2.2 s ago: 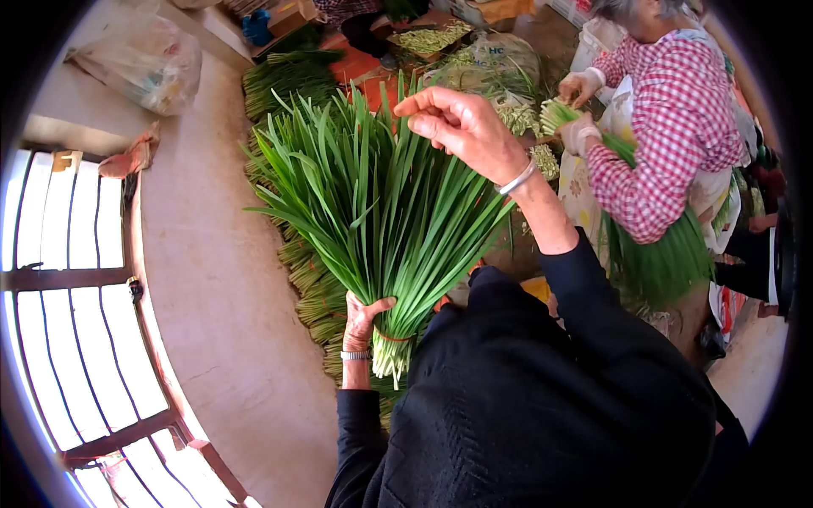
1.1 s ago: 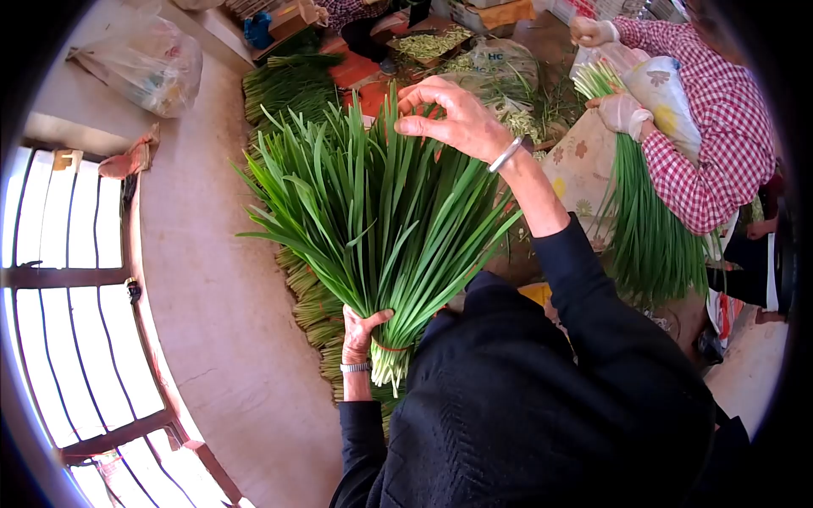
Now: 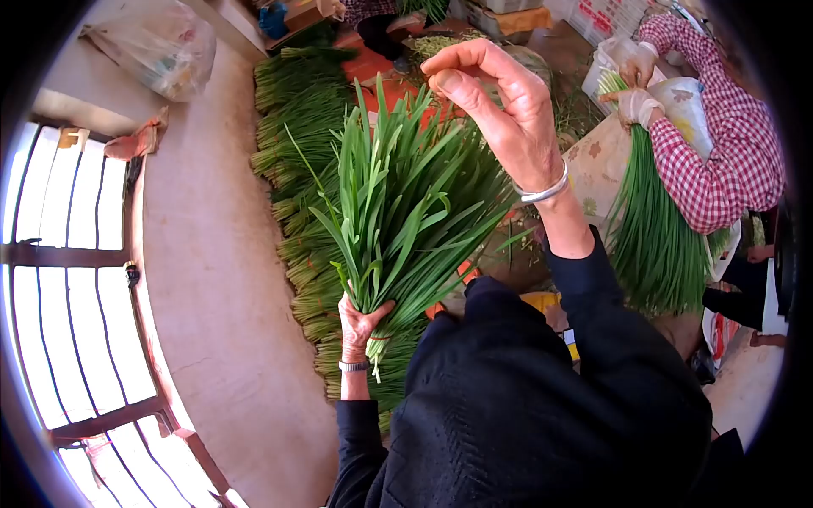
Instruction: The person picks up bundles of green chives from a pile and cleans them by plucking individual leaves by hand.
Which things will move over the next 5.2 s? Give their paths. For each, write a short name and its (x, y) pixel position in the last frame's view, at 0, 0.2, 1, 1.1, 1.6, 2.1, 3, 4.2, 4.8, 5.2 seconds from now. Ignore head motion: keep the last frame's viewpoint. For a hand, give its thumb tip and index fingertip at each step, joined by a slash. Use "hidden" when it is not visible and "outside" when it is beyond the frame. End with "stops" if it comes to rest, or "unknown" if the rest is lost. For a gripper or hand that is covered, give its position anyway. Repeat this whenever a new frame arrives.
chive bundle tied with red band: (400, 241) (402, 239) (414, 232) (414, 234) (423, 251) (435, 235) (430, 218) (444, 245) (468, 252) (478, 261)
left hand: (393, 301)/(374, 282) (394, 301)/(374, 282) (399, 296)/(379, 269) (400, 296)/(380, 270) (409, 309)/(390, 287) (415, 298)/(398, 275) (408, 276)/(390, 248) (419, 299)/(404, 270) (420, 306)/(410, 271) (423, 284)/(414, 239)
right hand: (443, 77)/(429, 71) (428, 106)/(424, 94) (439, 149)/(415, 132) (446, 161)/(417, 140) (434, 177)/(435, 172) (520, 20)/(508, 20) (421, 93)/(422, 89) (501, 56)/(491, 60) (438, 311)/(405, 257) (470, 272)/(459, 254)

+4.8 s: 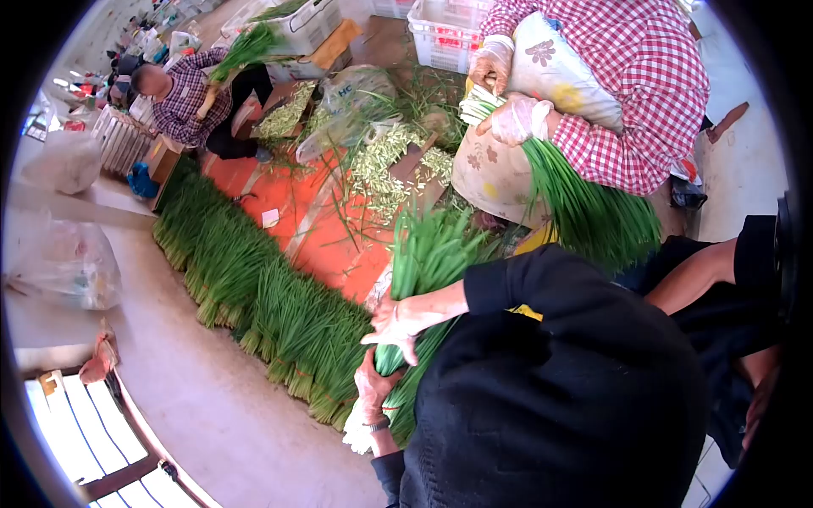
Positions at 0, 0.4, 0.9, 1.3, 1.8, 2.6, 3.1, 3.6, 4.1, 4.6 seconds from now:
chive bundle tied with red band: (413, 298) (437, 301) (474, 258) (447, 238) (421, 239) stops
left hand: (404, 368)/(377, 346) (394, 350)/(362, 321) (409, 387)/(391, 376) (390, 378)/(373, 367) (402, 379)/(386, 367) (411, 379)/(398, 370) (421, 373)/(408, 363) stops
right hand: (420, 363)/(365, 337) (425, 314)/(406, 305) (464, 257)/(459, 243) (444, 240)/(440, 218) (449, 302)/(449, 298) (449, 297)/(449, 294) stops

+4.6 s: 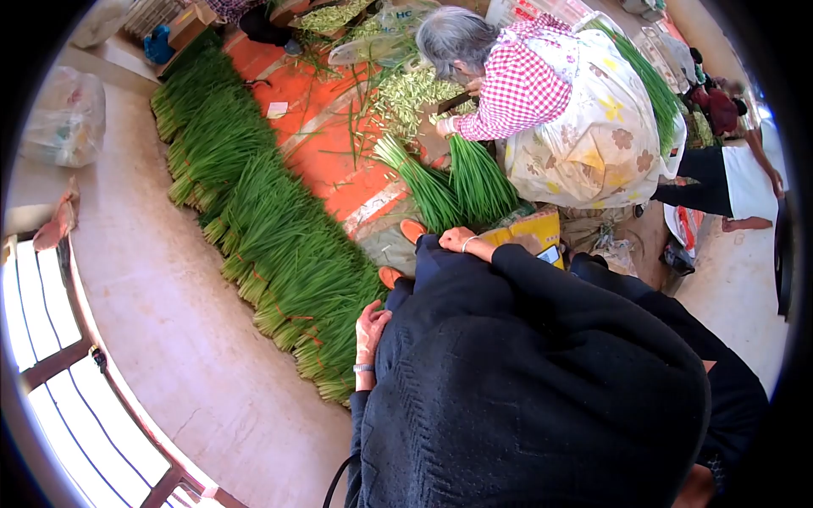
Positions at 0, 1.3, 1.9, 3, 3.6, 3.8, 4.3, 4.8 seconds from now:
thick chive bundle tied with red band: hidden hidden (323, 277) (323, 277) (354, 281) (353, 279) (322, 291) (299, 293)
left hand: (388, 313)/(379, 301) (388, 312)/(378, 302) (377, 325)/(368, 318) (377, 317)/(371, 315) (384, 311)/(380, 311) (379, 314)/(377, 314) (254, 330)/(240, 327) (253, 345)/(226, 338)
right hand: (439, 243)/(442, 246) (440, 245)/(440, 246) (451, 257)/(452, 252) (297, 318)/(280, 303) (325, 306)/(305, 298) (317, 307)/(291, 292) (292, 318)/(250, 291) (170, 334)/(150, 323)

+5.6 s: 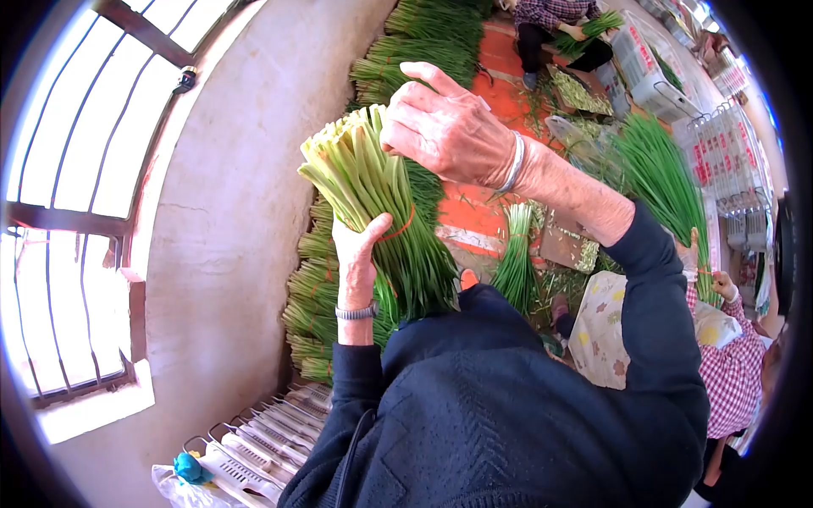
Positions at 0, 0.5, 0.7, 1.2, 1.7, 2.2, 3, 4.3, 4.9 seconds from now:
thick chive bundle tied with red band: (391, 229) (403, 226) (402, 227) (373, 219) (408, 199) (389, 149) (382, 190) (399, 225) (416, 193)
single long chive stalk: hidden (405, 139) (429, 90) (567, 119) hidden hidden hidden hidden hidden
left hand: (388, 216)/(361, 186) (400, 215)/(385, 183) (400, 217)/(382, 186) (369, 208)/(342, 187) (442, 239)/(446, 182) (365, 162)/(386, 155) (370, 265)/(375, 246) (389, 282)/(397, 265) (451, 267)/(454, 254)
right hand: (401, 143)/(395, 131) (402, 93)/(397, 84) outside (675, 37)/(672, 30) (457, 165)/(420, 180) (411, 197)/(396, 177) (406, 239)/(402, 219) (428, 297)/(422, 282) (456, 289)/(420, 282)

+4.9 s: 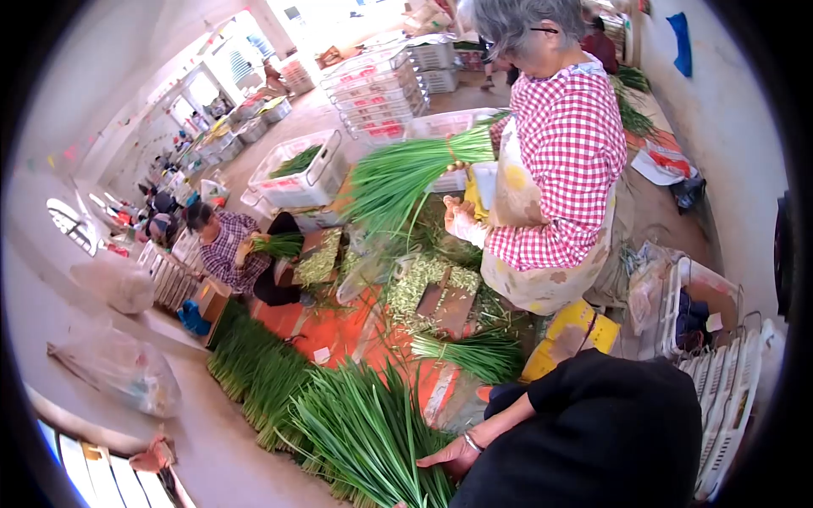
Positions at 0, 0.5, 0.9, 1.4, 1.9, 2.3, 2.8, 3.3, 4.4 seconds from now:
thick chive bundle tied with red band: (379, 444) (386, 436) (389, 433) (386, 461) (378, 460) (379, 460) (376, 453) (377, 452) (369, 452)
left hand: (399, 467)/(398, 455) (402, 456)/(402, 446) (403, 465)/(403, 453) (399, 506)/(399, 491) (394, 504)/(390, 490) stops
right hand: (416, 466)/(411, 486) (422, 458)/(414, 471) (428, 463)/(418, 481) (423, 453)/(413, 450) (367, 337)/(362, 336) (364, 397)/(364, 387) (347, 315)/(349, 318) (357, 365)/(361, 363) (330, 345)/(335, 348)

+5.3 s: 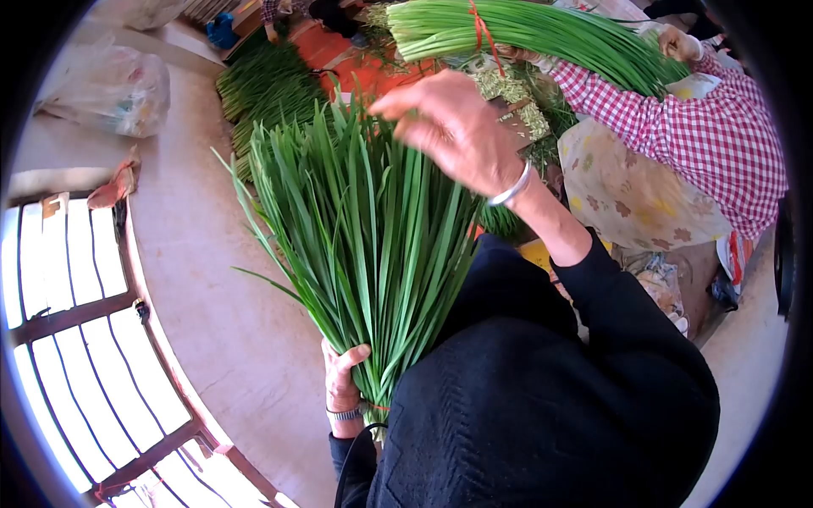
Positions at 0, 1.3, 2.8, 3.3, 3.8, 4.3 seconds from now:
thick chive bundle tied with red band: (368, 260) hidden (351, 250) (352, 257) stops
right hand: (395, 134)/(381, 113) (346, 211)/(337, 205) (303, 59)/(304, 63) (341, 180)/(328, 149) (329, 191)/(331, 170) (321, 182)/(331, 172)

